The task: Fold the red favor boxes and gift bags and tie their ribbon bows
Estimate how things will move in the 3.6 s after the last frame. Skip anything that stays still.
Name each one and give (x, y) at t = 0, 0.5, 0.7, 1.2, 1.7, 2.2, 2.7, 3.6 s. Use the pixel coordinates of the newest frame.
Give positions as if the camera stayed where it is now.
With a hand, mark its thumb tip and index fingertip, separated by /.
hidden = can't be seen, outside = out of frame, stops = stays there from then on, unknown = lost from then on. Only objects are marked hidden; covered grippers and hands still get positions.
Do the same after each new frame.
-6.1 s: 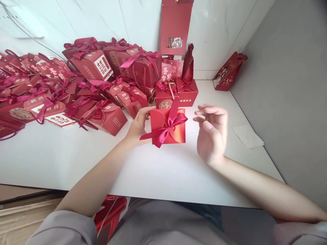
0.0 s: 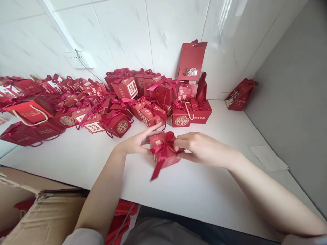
red favor box with white double-happiness panel and bow: (165, 150) (168, 146) (167, 146) (167, 146) (166, 147) (168, 146) (167, 146) (167, 143)
left hand: (155, 154)/(163, 125) (166, 142)/(163, 138) (165, 136)/(164, 137) (168, 138)/(165, 139) (167, 141)/(164, 141) (158, 144)/(154, 140) (156, 136)/(151, 142) (155, 132)/(158, 129)
right hand: (180, 153)/(181, 157) (184, 133)/(179, 136) (184, 136)/(175, 136) (173, 146)/(169, 134) (171, 150)/(171, 133) (185, 148)/(181, 141) (182, 143)/(189, 146) (179, 156)/(168, 131)

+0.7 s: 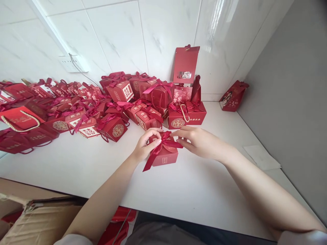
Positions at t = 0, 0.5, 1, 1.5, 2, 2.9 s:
left hand: (161, 139)/(160, 140) (164, 141)/(161, 143) (163, 144)/(160, 145) (154, 148)/(151, 144) (152, 140)/(147, 146) (151, 135)/(155, 132)
right hand: (180, 139)/(171, 139) (169, 150)/(165, 137) (167, 154)/(167, 136) (181, 151)/(177, 144) (178, 146)/(185, 149) (175, 160)/(164, 134)

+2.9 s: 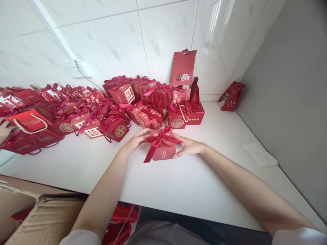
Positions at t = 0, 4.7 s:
red favor box with white double-happiness panel and bow: (163, 145) (178, 130)
right hand: (174, 157)/(163, 133) (190, 127)/(185, 124)

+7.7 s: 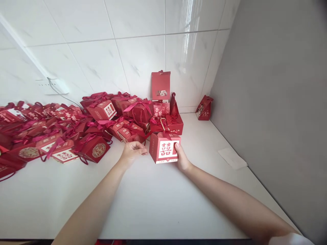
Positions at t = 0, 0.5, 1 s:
red favor box with white double-happiness panel and bow: (164, 148) (165, 149) (159, 144)
left hand: (149, 152)/(143, 152) (145, 141)/(143, 152) (152, 151)/(157, 144)
right hand: (174, 143)/(166, 141) (175, 143)/(169, 140) (172, 153)/(172, 137)

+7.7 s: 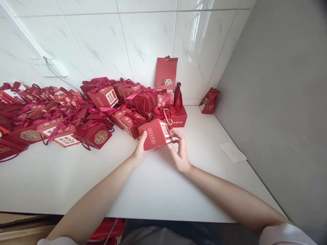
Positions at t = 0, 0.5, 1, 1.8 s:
red favor box with white double-happiness panel and bow: (155, 135) (156, 136) (159, 140) (153, 143)
left hand: (146, 131)/(156, 131) (146, 131)/(162, 137) (149, 135)/(156, 134) (142, 129)/(147, 131)
right hand: (169, 145)/(172, 131) (166, 142)/(169, 129) (174, 135)/(167, 134) (183, 131)/(173, 136)

